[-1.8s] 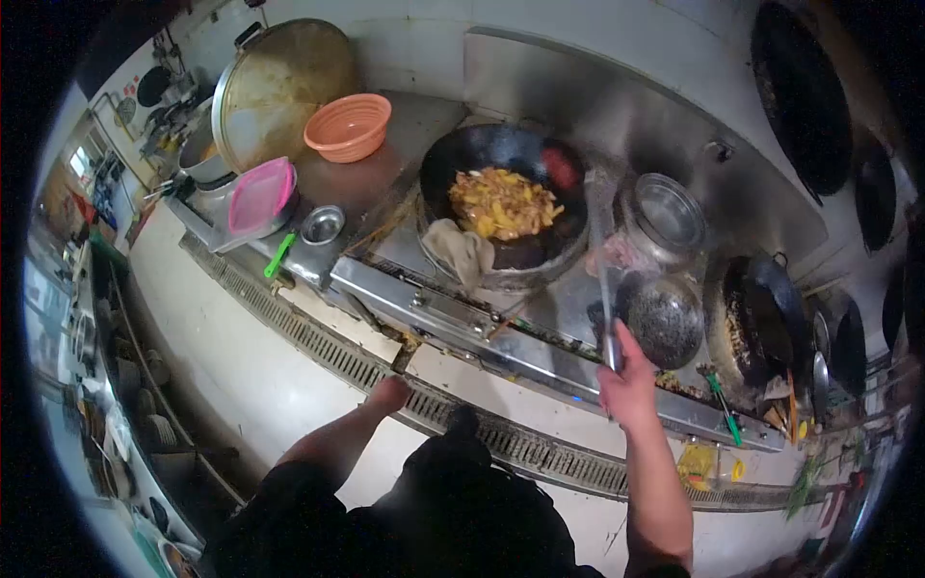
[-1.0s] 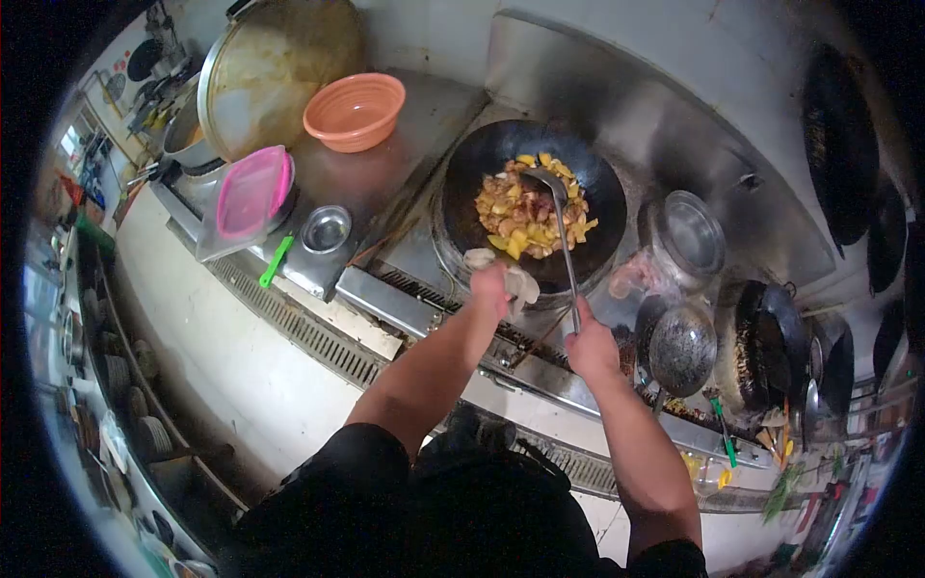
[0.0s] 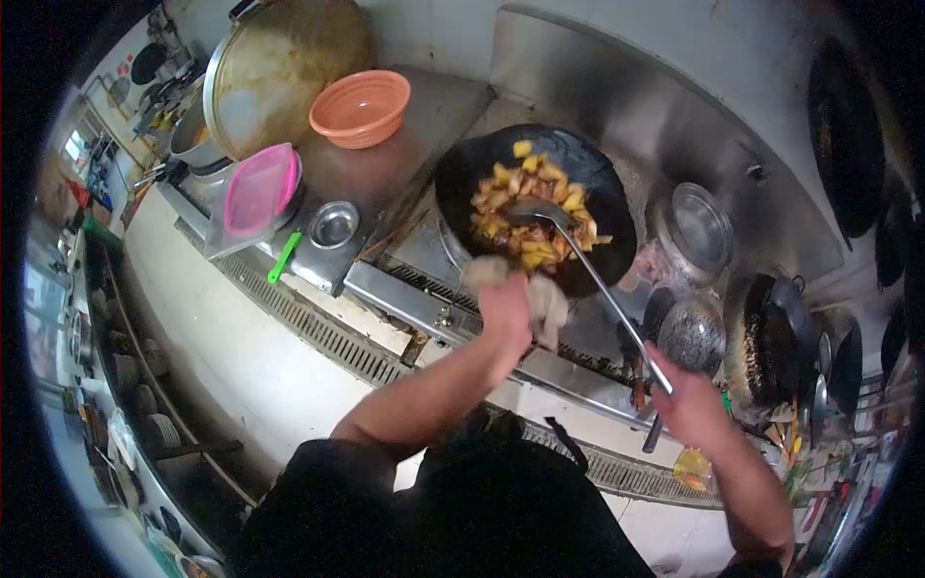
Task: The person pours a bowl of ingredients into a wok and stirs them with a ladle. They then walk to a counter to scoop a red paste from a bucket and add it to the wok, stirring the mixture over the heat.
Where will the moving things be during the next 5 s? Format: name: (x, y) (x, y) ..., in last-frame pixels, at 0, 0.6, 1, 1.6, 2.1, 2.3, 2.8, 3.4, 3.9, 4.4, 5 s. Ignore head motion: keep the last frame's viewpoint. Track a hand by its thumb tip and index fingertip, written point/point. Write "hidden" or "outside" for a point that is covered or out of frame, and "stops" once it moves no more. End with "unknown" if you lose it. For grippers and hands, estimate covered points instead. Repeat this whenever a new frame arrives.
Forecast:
black wok: (535, 208) (534, 243) (558, 258) (560, 264) (547, 216) (538, 224) (516, 248) (531, 201) (531, 194) (522, 181) (514, 175)
long metal ladle: (596, 280) (586, 295) (599, 294) (603, 293) (600, 285) (590, 270) (585, 287) (602, 289) (598, 257) (569, 263) (596, 219)
beige cloth: (520, 292) (512, 342) (529, 362) (527, 376) (521, 305) (501, 330) (477, 366) (502, 272) (506, 260) (503, 251) (498, 244)
left hand: (522, 280)/(526, 288) (510, 314)/(513, 317) (513, 326)/(512, 324) (507, 340)/(505, 338) (514, 286)/(512, 279) (497, 328)/(492, 314) (482, 346)/(476, 330) (498, 258)/(497, 259) (507, 246)/(507, 245) (513, 256)/(506, 251) (513, 257)/(508, 248)
right hand: (663, 397)/(656, 345) (644, 393)/(636, 346) (656, 397)/(646, 352) (668, 393)/(657, 352) (670, 391)/(660, 343) (649, 371)/(639, 327) (655, 389)/(647, 347) (675, 387)/(668, 336) (654, 375)/(658, 328) (577, 302)/(571, 303) (609, 311)/(615, 302)

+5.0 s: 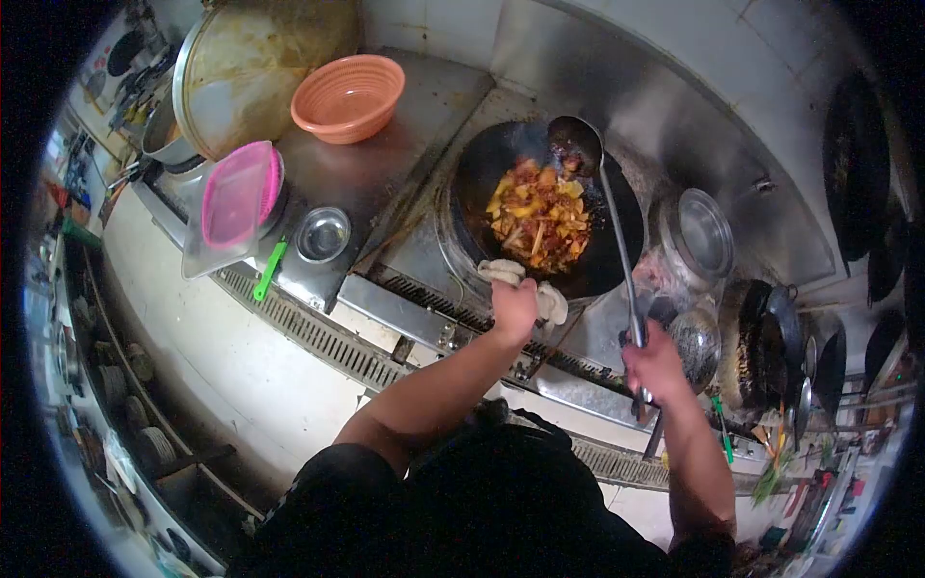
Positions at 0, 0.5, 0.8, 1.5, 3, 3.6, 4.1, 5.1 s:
black wok: (545, 208) (544, 209) (547, 212) (546, 212) (557, 241) (539, 259) (551, 259) (555, 233)
long metal ladle: (622, 253) (582, 301) (614, 272) (588, 304) (609, 320) (614, 329) (620, 315) (615, 333)
beige cloth: (525, 286) (523, 286) (526, 287) (525, 288) (519, 332) (497, 378) (510, 371) (521, 313)
left hand: (528, 283)/(522, 271) (526, 283)/(518, 273) (529, 281)/(519, 271) (527, 280)/(518, 273) (514, 324)/(508, 313) (496, 362)/(492, 348) (512, 361)/(506, 350) (520, 302)/(519, 299)
right hand: (631, 351)/(636, 339) (626, 352)/(615, 347) (639, 385)/(641, 371) (631, 356)/(617, 353) (648, 412)/(646, 374) (658, 429)/(657, 388) (673, 422)/(672, 385) (674, 431)/(671, 393)

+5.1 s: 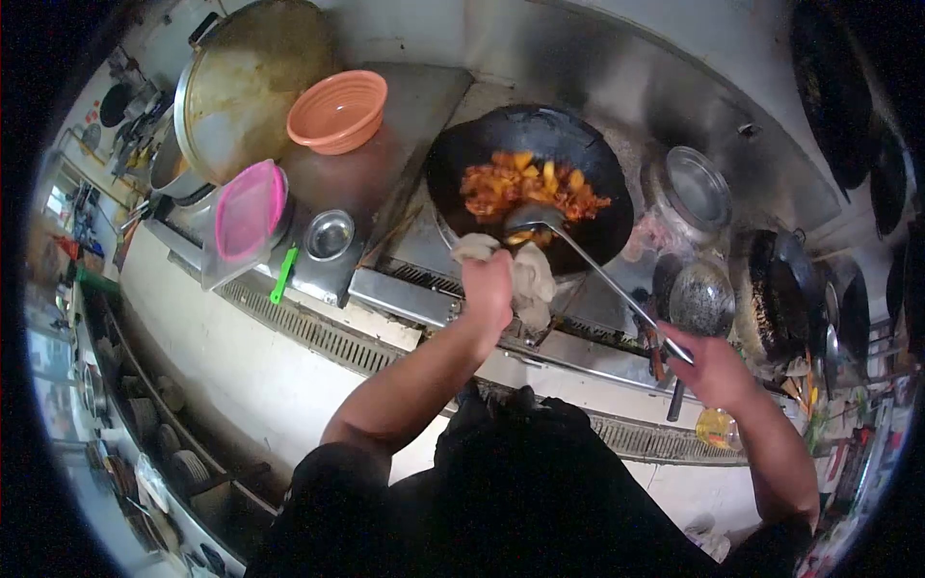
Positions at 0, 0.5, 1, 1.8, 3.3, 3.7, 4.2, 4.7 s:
black wok: (529, 189) (530, 197) (532, 200) (534, 187) (525, 168) stops
long metal ladle: (600, 272) (592, 264) (590, 256) (593, 253) (573, 208) (579, 213) (575, 203) (564, 229)
beige cloth: (510, 269) (510, 287) (506, 304) (512, 270) (513, 251) (515, 254) (506, 248) (499, 245)
left hand: (507, 258)/(507, 257) (502, 285)/(498, 278) (500, 303)/(495, 291) (507, 267)/(502, 258) (515, 248)/(502, 241) (519, 249)/(515, 247) (509, 243)/(508, 243) (510, 230)/(516, 237)
right hand: (679, 365)/(669, 326) (658, 351)/(650, 314) (656, 341)/(649, 305) (666, 334)/(653, 298) (597, 293)/(599, 289) (586, 285)/(590, 282) (591, 289)/(592, 285) (579, 313)/(582, 300)

